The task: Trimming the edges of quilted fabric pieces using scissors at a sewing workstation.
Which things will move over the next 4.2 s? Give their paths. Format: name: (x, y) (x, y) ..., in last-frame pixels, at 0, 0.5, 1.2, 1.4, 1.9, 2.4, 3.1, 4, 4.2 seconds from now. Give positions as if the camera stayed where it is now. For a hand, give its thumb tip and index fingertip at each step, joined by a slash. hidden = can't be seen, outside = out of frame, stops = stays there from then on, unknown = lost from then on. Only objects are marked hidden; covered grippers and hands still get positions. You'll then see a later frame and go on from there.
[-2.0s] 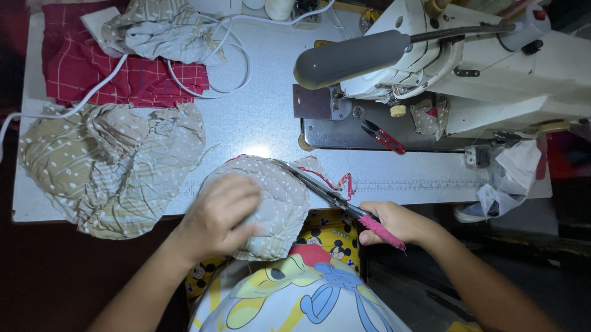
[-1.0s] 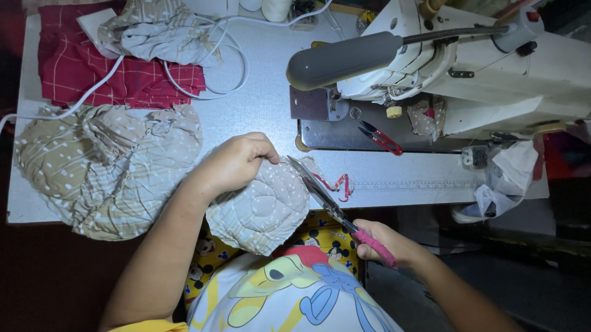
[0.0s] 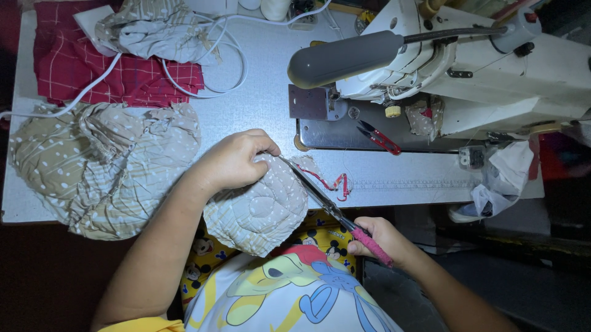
round quilted pad, polka-dot with red checked back: (258, 206) (255, 203) (255, 205) (254, 205) (254, 205) (253, 206) (253, 205) (259, 215) (233, 226)
large scissors with pink-wrapped handle: (335, 211) (335, 208) (335, 207) (331, 200) (328, 200) (325, 200) (327, 199) (380, 177) (340, 155)
left hand: (265, 163)/(276, 157) (265, 168)/(280, 152) (265, 171)/(282, 154) (267, 174)/(285, 156) (268, 174)/(283, 158) (268, 174)/(286, 155) (266, 174)/(286, 140) (237, 215)/(245, 169) (195, 224)/(182, 176)
right hand: (343, 247)/(360, 246) (346, 251)/(362, 243) (345, 250)/(359, 236) (342, 244)/(355, 230) (334, 242)/(345, 223) (329, 244)/(343, 223) (337, 240)/(353, 230) (377, 220)/(402, 216) (353, 182)/(363, 176)

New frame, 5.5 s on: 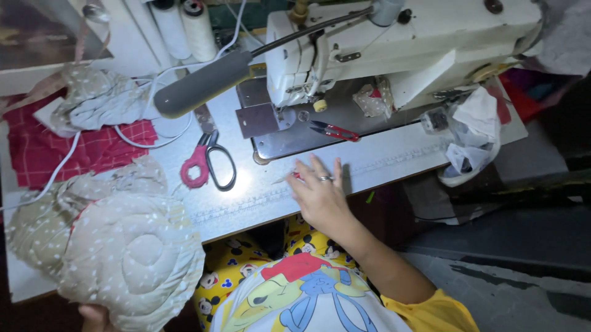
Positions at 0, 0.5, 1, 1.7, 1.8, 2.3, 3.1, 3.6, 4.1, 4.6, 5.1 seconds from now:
round quilted pad, polka-dot with red checked back: hidden hidden (176, 248) (206, 229) (201, 225) (201, 211) (179, 256) (225, 220) (218, 213) stops
large scissors with pink-wrapped handle: (208, 138) (208, 138) (208, 138) (208, 138) (208, 138) (208, 138) (214, 144) (285, 175) (326, 181) (324, 212) (309, 218)
thin red and beige fabric trimming: (297, 176) (348, 147) (381, 100) (385, 112) stops
right hand: (293, 192)/(289, 178) (354, 157)/(343, 155) (381, 105)/(384, 94) (222, 203)/(215, 183) (217, 190)/(215, 176) (205, 161)/(202, 157) (214, 198)/(215, 183) (317, 208)/(313, 189) (355, 219)/(358, 212) (351, 245)/(358, 235) (330, 252)/(343, 244)

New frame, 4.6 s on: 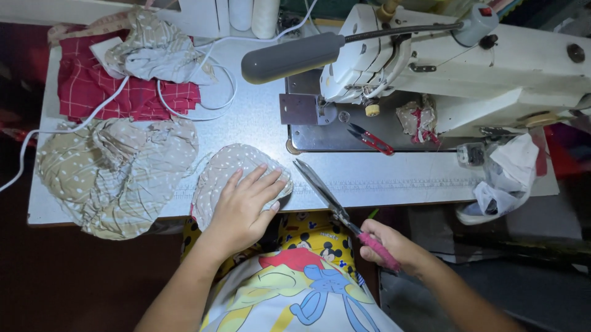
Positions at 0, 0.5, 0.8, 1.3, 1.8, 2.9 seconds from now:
round quilted pad, polka-dot with red checked back: (240, 184) (237, 184) (238, 185) (238, 188) (205, 206) (245, 207)
large scissors with pink-wrapped handle: (340, 213) (326, 215) (324, 215) (326, 217) (349, 181) (280, 135)
left hand: (276, 206)/(286, 182) (275, 205)/(285, 183) (275, 205)/(285, 185) (276, 208)/(286, 187) (191, 216)/(204, 178) (212, 213)/(178, 182)
right hand: (359, 252)/(366, 245) (339, 253)/(350, 249) (334, 254)/(345, 251) (334, 253)/(353, 253) (354, 221)/(379, 217) (300, 227)/(300, 213)

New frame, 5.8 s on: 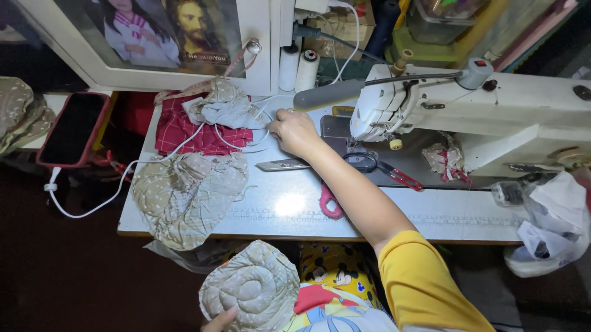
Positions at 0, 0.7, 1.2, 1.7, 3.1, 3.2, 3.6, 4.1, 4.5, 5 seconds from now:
round quilted pad, polka-dot with red checked back: hidden (253, 283) (269, 242) (267, 185) (289, 183) (290, 185) (295, 193) (290, 187) (296, 190) (284, 174)
right hand: (274, 133)/(275, 133) (336, 154)/(337, 161) (369, 217)/(354, 194) (288, 171)/(281, 159) (302, 168)/(300, 154) (301, 165)/(297, 149) (294, 169)/(293, 165) (303, 158)/(296, 158) (308, 147)/(303, 152) (302, 155)/(297, 151)

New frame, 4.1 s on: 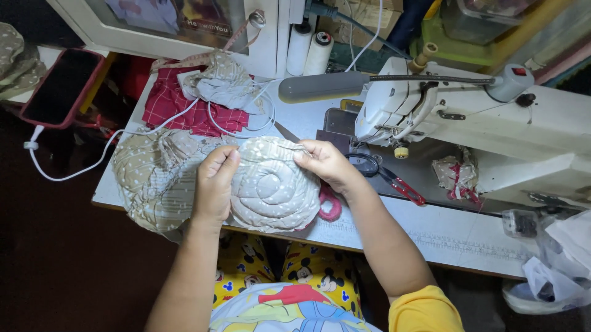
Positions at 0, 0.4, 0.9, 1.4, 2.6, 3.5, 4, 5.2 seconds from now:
round quilted pad, polka-dot with red checked back: (273, 184) (280, 188) (269, 170) (263, 164) (271, 172) (271, 155) (271, 156) (249, 169)
left hand: (236, 151)/(244, 151) (238, 158)/(242, 154) (229, 166)/(233, 155) (229, 168)/(227, 159) (228, 169)/(227, 156) (232, 178)/(243, 183) (238, 177)/(239, 183) (231, 180)/(225, 164)
right hand: (292, 155)/(285, 154) (301, 143)/(296, 148) (292, 151)/(288, 146) (301, 144)/(284, 139) (289, 152)/(283, 147) (291, 149)/(290, 141) (294, 141)/(290, 136) (301, 150)/(290, 133)

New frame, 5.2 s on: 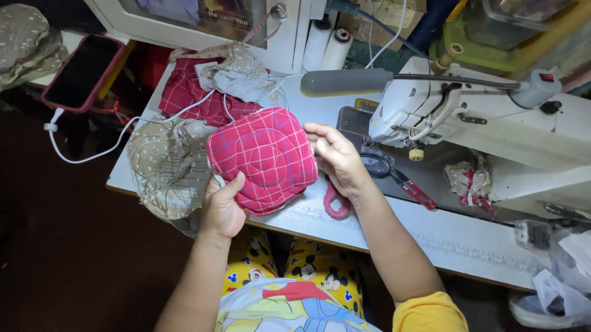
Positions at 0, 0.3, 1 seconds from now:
round quilted pad, polka-dot with red checked back: (262, 160) (268, 166) (272, 171)
left hand: (244, 171)/(239, 154) (237, 166)/(239, 153) (227, 158)/(232, 152)
right hand: (315, 145)/(305, 128) (298, 157)/(293, 140) (298, 157)/(296, 148)

